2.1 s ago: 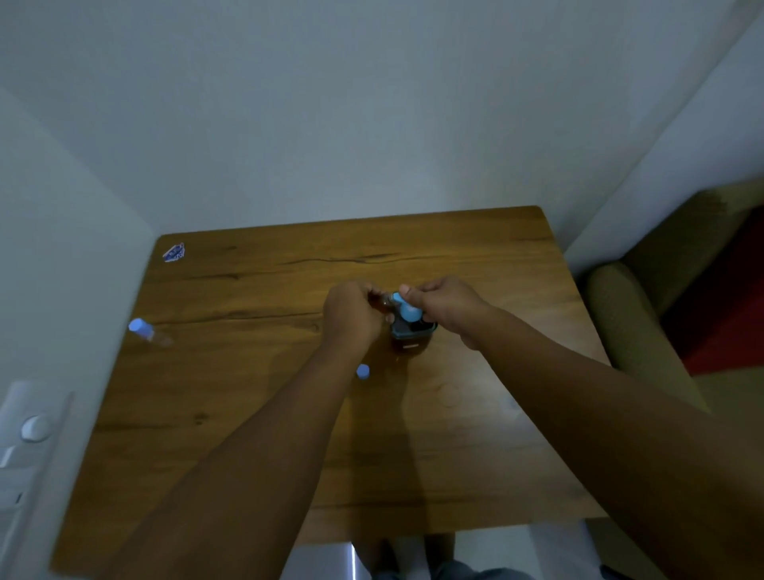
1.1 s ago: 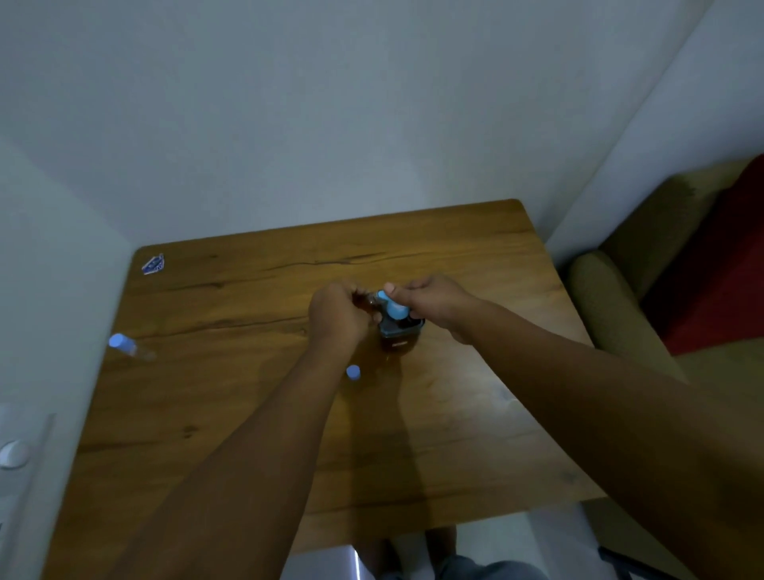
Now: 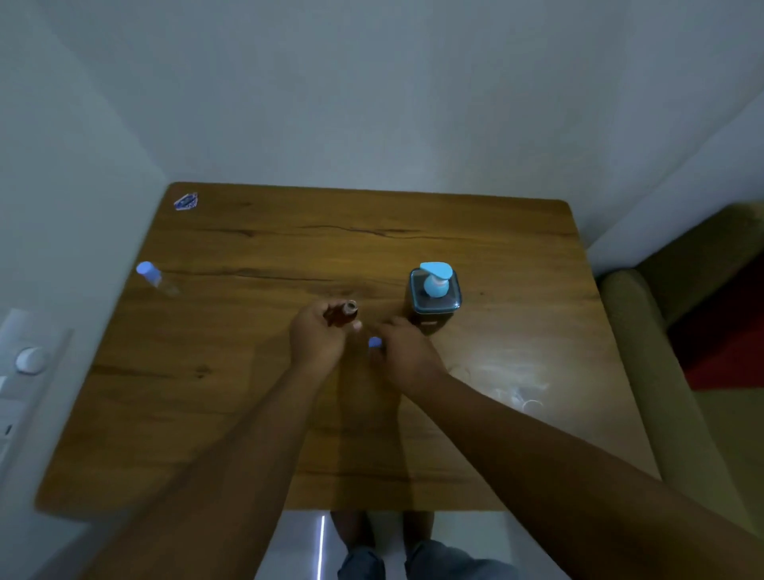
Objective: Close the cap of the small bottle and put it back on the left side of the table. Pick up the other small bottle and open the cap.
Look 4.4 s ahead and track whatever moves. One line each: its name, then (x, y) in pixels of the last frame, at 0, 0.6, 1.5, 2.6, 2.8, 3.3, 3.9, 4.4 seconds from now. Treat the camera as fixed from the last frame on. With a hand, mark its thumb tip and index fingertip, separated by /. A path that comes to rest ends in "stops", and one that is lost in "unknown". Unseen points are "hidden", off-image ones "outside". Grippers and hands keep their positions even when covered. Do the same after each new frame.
small bottle of amber liquid: (341, 315) (306, 321) (242, 319) (133, 334) (132, 331) (138, 333) stops
small blue bottle cap: (375, 343) (323, 305) (246, 302) (128, 314) (124, 317) (127, 317) (119, 318) (119, 318)
small clear bottle with blue cap: (158, 279) (158, 279) (158, 279) (158, 279) (158, 279) (158, 279) (187, 284) (320, 282)
left hand: (360, 327)/(349, 306) (330, 327)/(316, 307) (265, 320)/(247, 298) (144, 334)/(131, 318) (147, 326)/(127, 318) (159, 325)/(128, 320) (179, 299)/(182, 296) (337, 293)/(325, 271)
right hand: (372, 348)/(369, 329) (332, 313)/(313, 298) (248, 309)/(246, 305) (118, 326)/(122, 303) (148, 318)/(145, 283) (147, 291)/(151, 247) (173, 284)/(183, 281) (314, 287)/(299, 240)

